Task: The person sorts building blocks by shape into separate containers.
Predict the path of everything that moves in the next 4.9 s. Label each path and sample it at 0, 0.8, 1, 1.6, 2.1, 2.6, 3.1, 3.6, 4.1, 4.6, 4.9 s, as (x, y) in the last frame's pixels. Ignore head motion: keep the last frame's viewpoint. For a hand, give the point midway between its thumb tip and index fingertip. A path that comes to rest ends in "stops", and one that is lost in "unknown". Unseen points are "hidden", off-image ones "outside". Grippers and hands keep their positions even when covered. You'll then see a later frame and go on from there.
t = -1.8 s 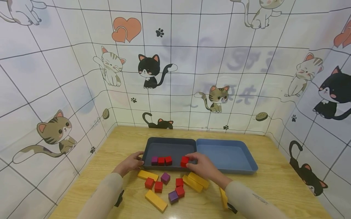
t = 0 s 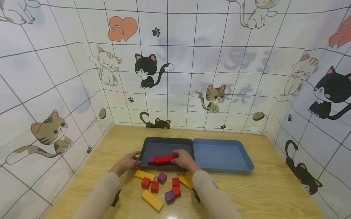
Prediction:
red cube: (177, 191) (177, 191) (177, 191) (177, 191) (177, 191) (177, 191) (177, 191) (177, 191) (177, 193) (180, 188) (183, 180)
right hand: (174, 157) (175, 155) (177, 155) (181, 160) (184, 170) (182, 184) (179, 190) (180, 191) (179, 195) (182, 188) (185, 180)

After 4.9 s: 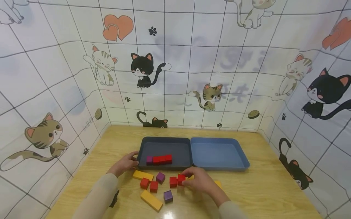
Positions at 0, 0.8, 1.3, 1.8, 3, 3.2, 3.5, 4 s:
red cube: (182, 179) (183, 161) (180, 156) (176, 155) (175, 159) stops
right hand: (184, 180) (185, 161) (182, 156) (178, 155) (178, 154) (179, 154) (179, 156) (178, 171)

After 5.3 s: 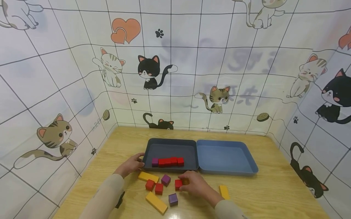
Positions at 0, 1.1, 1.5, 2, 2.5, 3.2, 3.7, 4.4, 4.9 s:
red cube: (178, 184) (179, 179) (180, 175) (183, 170) (189, 163) (190, 158) (188, 157) (189, 160) (189, 160)
right hand: (180, 184) (181, 180) (182, 176) (185, 170) (191, 163) (193, 158) (190, 158) (188, 157) (187, 158)

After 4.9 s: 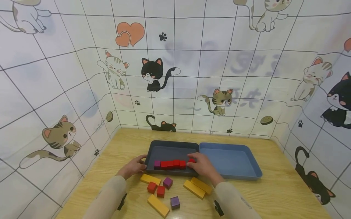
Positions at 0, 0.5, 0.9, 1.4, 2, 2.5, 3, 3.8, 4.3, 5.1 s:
purple cube: (175, 203) (175, 203) (175, 203) (175, 203) (175, 203) (175, 203) (174, 201) (176, 185) (179, 171) (180, 157)
right hand: (189, 161) (187, 168) (181, 177) (179, 194) (178, 202) (177, 204) (177, 201) (179, 184) (182, 171) (183, 157)

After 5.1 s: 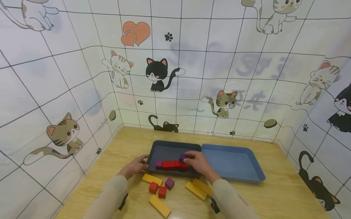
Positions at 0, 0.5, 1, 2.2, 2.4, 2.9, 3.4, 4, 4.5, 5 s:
purple cube: (183, 158) (181, 153) (178, 153) (180, 158) stops
right hand: (186, 158) (183, 152) (181, 153) (180, 166) (178, 173) (175, 180) (173, 183) (173, 185) (172, 184) (172, 180)

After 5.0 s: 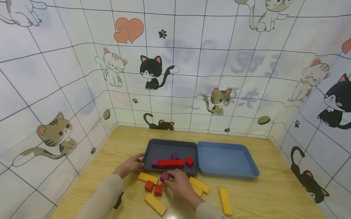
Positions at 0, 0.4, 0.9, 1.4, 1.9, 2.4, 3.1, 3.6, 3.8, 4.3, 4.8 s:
purple cube: (165, 177) (165, 173) (168, 168) (177, 158) (183, 153) (189, 150) (184, 151) (182, 154) stops
right hand: (167, 178) (168, 174) (172, 167) (179, 159) (186, 153) (192, 150) (187, 150) (187, 151) (187, 151) (183, 153) (176, 162)

